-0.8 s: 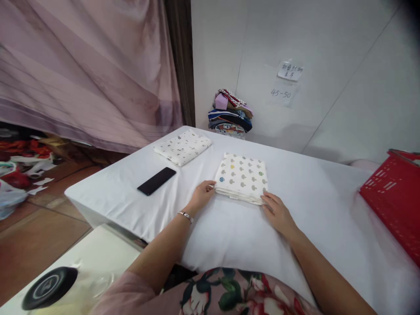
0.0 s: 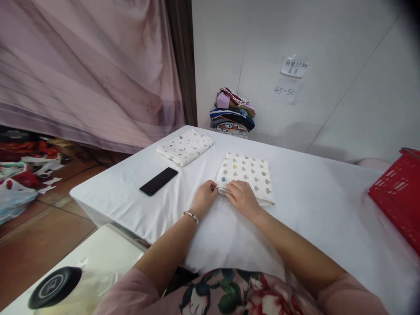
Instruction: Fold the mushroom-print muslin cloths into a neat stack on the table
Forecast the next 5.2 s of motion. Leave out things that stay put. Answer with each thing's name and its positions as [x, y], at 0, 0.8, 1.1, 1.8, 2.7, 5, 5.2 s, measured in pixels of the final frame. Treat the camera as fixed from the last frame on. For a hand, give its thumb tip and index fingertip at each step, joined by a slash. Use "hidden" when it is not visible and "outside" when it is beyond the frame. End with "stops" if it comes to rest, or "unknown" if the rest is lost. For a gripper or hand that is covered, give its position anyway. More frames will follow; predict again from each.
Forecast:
folded mushroom-print muslin cloth: [245, 177] [245, 177] [245, 177] [245, 177] [245, 177] [248, 183] [248, 189]
right hand: [229, 193]/[227, 190] [221, 190]/[219, 189] [221, 195]/[218, 193] [214, 202]/[217, 189] [243, 192]/[243, 181] [264, 175]/[267, 167] [266, 181]/[269, 173]

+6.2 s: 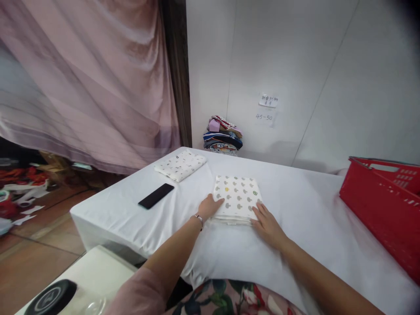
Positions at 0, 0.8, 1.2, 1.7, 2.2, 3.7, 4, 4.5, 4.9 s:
left hand: [223, 199]/[213, 196] [223, 199]/[214, 197] [224, 200]/[215, 196] [222, 199]/[213, 195] [218, 198]/[213, 195] [218, 204]/[214, 199] [217, 204]/[213, 198] [215, 200]/[212, 197] [211, 208]/[205, 202]
right hand: [252, 219]/[252, 208] [259, 223]/[246, 210] [262, 222]/[247, 210] [262, 222]/[246, 210] [261, 223]/[246, 210] [259, 232]/[249, 218] [265, 229]/[250, 215] [260, 233]/[246, 220] [257, 244]/[241, 230]

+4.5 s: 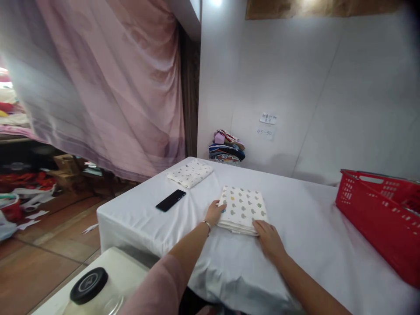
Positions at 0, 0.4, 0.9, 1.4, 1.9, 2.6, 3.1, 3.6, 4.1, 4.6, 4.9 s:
folded mushroom-print muslin cloth: [243, 207] [243, 207] [241, 212] [238, 205] [236, 200] stops
left hand: [224, 204]/[221, 201] [220, 210]/[215, 206] [224, 193]/[219, 198] [221, 192]/[216, 192] [230, 194]/[225, 187] [231, 192]/[227, 186] [228, 217]/[229, 216] [227, 218]/[228, 220] [225, 222]/[226, 225] [226, 223]/[226, 225] [230, 215]/[229, 219]
right hand: [265, 233]/[252, 222] [263, 243]/[248, 230] [261, 210]/[265, 205] [253, 202]/[256, 196] [240, 199]/[243, 193] [237, 212]/[237, 205] [249, 225]/[245, 224] [243, 222]/[241, 223] [244, 224]/[241, 226] [243, 226]/[240, 226] [243, 228]/[237, 225]

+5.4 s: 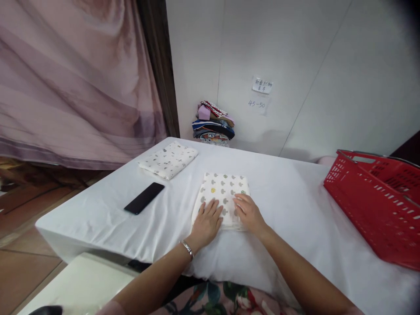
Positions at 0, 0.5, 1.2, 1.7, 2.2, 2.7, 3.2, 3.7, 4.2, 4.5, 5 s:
folded mushroom-print muslin cloth: [223, 198] [223, 198] [233, 206] [239, 205] [235, 205] [230, 205] [228, 205] [229, 206] [232, 203] stops
left hand: [221, 218]/[224, 207] [208, 211]/[209, 201] [219, 222]/[218, 214] [211, 189]/[208, 185] [207, 189]/[205, 186] [215, 195]/[213, 185] [221, 200]/[217, 190] [207, 198]/[202, 195] [207, 205]/[202, 204] [209, 204]/[203, 200] [210, 204]/[204, 200]
right hand: [236, 206]/[231, 201] [239, 204]/[242, 194] [249, 201]/[246, 191] [236, 219]/[236, 207] [235, 220]/[234, 208] [239, 204]/[240, 192] [245, 202]/[246, 193] [252, 203]/[254, 195] [257, 205]/[261, 194] [261, 206]/[263, 206] [260, 204]/[261, 208]

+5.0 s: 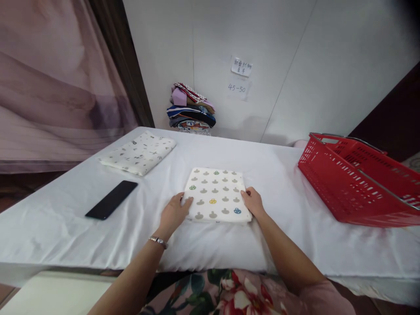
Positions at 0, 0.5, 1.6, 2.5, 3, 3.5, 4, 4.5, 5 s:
folded mushroom-print muslin cloth: [216, 192] [215, 194] [215, 194] [215, 194] [215, 194] [215, 198] [208, 198] [214, 204] [209, 197]
left hand: [191, 198]/[184, 194] [190, 197]/[184, 194] [195, 195]/[188, 187] [214, 179]/[208, 170] [201, 181]/[195, 173] [188, 190]/[183, 180] [179, 184]/[171, 181] [194, 208]/[191, 204] [186, 194]/[178, 193]
right hand: [242, 191]/[244, 194] [242, 199]/[247, 204] [232, 197]/[235, 183] [220, 184]/[227, 175] [221, 184]/[227, 175] [223, 180]/[226, 175] [225, 188]/[230, 189] [231, 192]/[229, 197] [230, 193]/[228, 193]

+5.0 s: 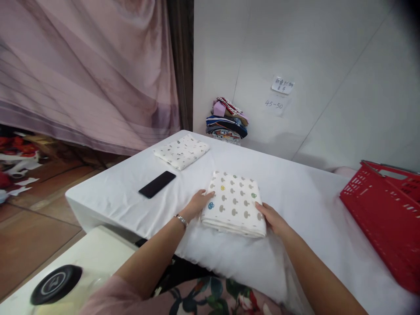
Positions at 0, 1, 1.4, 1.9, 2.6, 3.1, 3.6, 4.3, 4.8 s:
folded mushroom-print muslin cloth: [234, 201] [234, 200] [234, 200] [234, 200] [234, 200] [234, 200] [234, 201] [239, 182] [240, 182]
left hand: [214, 193]/[206, 191] [224, 222]/[226, 219] [224, 223]/[226, 219] [224, 222]/[223, 224] [223, 218]/[223, 221] [223, 222]/[223, 226] [214, 189]/[207, 186] [223, 176]/[220, 170] [227, 194]/[228, 194]
right hand: [255, 203]/[252, 204] [244, 225]/[240, 223] [241, 223]/[237, 223] [243, 225]/[239, 224] [240, 227]/[238, 225] [240, 228]/[236, 227] [256, 200]/[258, 193] [257, 185]/[257, 181] [239, 199]/[237, 200]

